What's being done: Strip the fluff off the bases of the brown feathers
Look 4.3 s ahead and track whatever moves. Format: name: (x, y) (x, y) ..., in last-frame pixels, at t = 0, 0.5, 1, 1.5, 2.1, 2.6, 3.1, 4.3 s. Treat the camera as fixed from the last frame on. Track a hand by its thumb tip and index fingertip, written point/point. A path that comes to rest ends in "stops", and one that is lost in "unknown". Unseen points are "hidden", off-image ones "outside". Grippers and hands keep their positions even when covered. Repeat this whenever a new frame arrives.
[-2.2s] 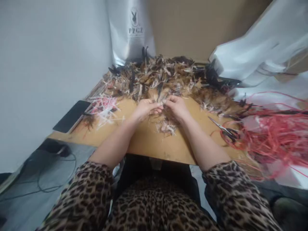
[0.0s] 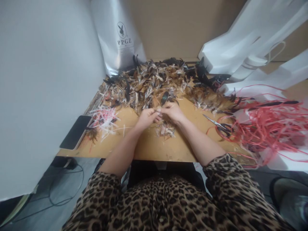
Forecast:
bunch of brown and black feathers: (159, 103) (158, 102) (159, 101) (155, 99) (152, 99) (143, 95) (143, 96) (151, 101)
small brown feather: hidden hidden hidden hidden hidden hidden (166, 107) (157, 100)
left hand: (159, 113)/(161, 116) (159, 113)/(159, 117) (160, 114)/(160, 116) (158, 109)/(158, 112) (156, 108)/(158, 109) (147, 102)/(148, 103) (146, 102)/(146, 103) (156, 108)/(156, 109)
right hand: (157, 110)/(161, 111) (156, 110)/(160, 111) (157, 110)/(162, 112) (157, 107)/(159, 105) (155, 110)/(157, 108) (168, 101)/(169, 103) (169, 107)/(168, 108) (157, 107)/(158, 106)

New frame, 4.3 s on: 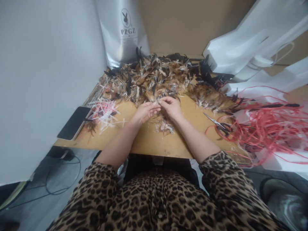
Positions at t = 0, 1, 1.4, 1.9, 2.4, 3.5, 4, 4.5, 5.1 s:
bunch of brown and black feathers: (153, 95) (155, 94) (153, 92) (153, 92) (151, 90) (144, 88) (144, 88) (145, 89) (150, 91)
light brown feather with pale fluff: hidden hidden hidden (170, 103) (162, 95) (167, 85) (164, 90) hidden hidden
dark brown feather: hidden hidden hidden hidden hidden hidden hidden (164, 104) (162, 97)
left hand: (157, 103)/(158, 104) (159, 103)/(158, 107) (157, 102)/(157, 105) (157, 102)/(157, 105) (154, 100)/(155, 102) (149, 97)/(150, 97) (149, 97)/(149, 97) (150, 97)/(150, 98) (155, 101)/(155, 102)
right hand: (159, 101)/(159, 101) (159, 101)/(160, 102) (172, 104)/(174, 106) (170, 107)/(171, 108) (163, 101)/(163, 103) (167, 93)/(168, 94) (168, 99)/(166, 96) (167, 108)/(165, 109) (164, 99)/(168, 99)

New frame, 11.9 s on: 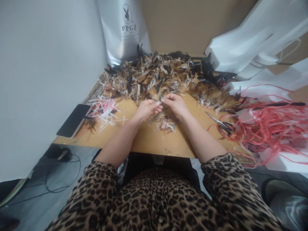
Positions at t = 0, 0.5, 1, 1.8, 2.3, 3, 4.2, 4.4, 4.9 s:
bunch of brown and black feathers: (156, 92) (153, 89) (150, 88) (152, 90) (155, 89) (156, 91) (160, 90) (160, 90) (152, 89)
brown feather: hidden hidden (157, 110) (163, 94) (162, 94) hidden hidden hidden hidden
left hand: (161, 103)/(160, 105) (158, 99)/(157, 102) (154, 96)/(154, 98) (156, 101)/(156, 101) (160, 101)/(160, 103) (160, 102)/(160, 105) (161, 103)/(161, 107) (163, 104)/(161, 108) (158, 98)/(158, 101)
right hand: (161, 100)/(165, 101) (159, 103)/(161, 103) (158, 114)/(157, 116) (167, 98)/(164, 97) (160, 97)/(163, 102) (161, 97)/(164, 100) (159, 100)/(163, 104) (158, 100)/(162, 103) (156, 105)/(158, 95)

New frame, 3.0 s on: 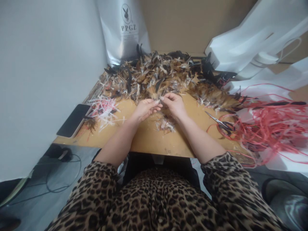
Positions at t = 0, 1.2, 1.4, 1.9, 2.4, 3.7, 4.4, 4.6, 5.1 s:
bunch of brown and black feathers: (156, 90) (159, 90) (160, 90) (152, 89) (154, 91) (162, 92) (159, 92) (144, 83) (147, 85)
left hand: (160, 101)/(159, 104) (161, 103)/(160, 106) (162, 104)/(160, 107) (157, 98)/(157, 101) (160, 101)/(159, 104) (163, 107)/(162, 110) (160, 104)/(160, 107) (152, 94)/(152, 99) (153, 95)/(152, 99)
right hand: (160, 97)/(163, 100) (158, 100)/(163, 103) (158, 100)/(162, 103) (156, 104)/(158, 94) (158, 103)/(160, 102) (159, 103)/(162, 106) (161, 99)/(163, 102) (170, 93)/(171, 94) (174, 103)/(175, 104)

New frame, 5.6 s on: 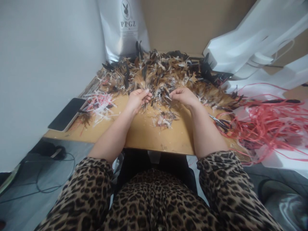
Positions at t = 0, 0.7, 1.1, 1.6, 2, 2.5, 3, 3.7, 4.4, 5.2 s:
bunch of brown and black feathers: (144, 79) (149, 83) (152, 85) (153, 86) (153, 85) (151, 84) (153, 86) (153, 86) (125, 67) (139, 77)
brown feather with dark tip: (168, 94) (164, 90) (160, 89) hidden hidden hidden hidden hidden hidden hidden
thin white tie strip: hidden hidden hidden hidden hidden hidden hidden (116, 115) (126, 112) (149, 99)
left hand: (150, 89)/(149, 93) (153, 92)/(152, 95) (156, 95)/(155, 99) (156, 96)/(155, 99) (157, 97)/(156, 100) (155, 94)/(153, 97) (157, 96)/(155, 100) (157, 96)/(155, 101) (134, 78)/(135, 82) (144, 88)/(142, 91)
right hand: (170, 98)/(170, 98) (162, 95)/(166, 95) (158, 93)/(163, 95) (155, 94)/(160, 96) (156, 94)/(162, 96) (153, 99)/(155, 94) (155, 100)/(157, 99) (157, 95)/(159, 97) (127, 114)/(129, 113) (160, 97)/(159, 99)

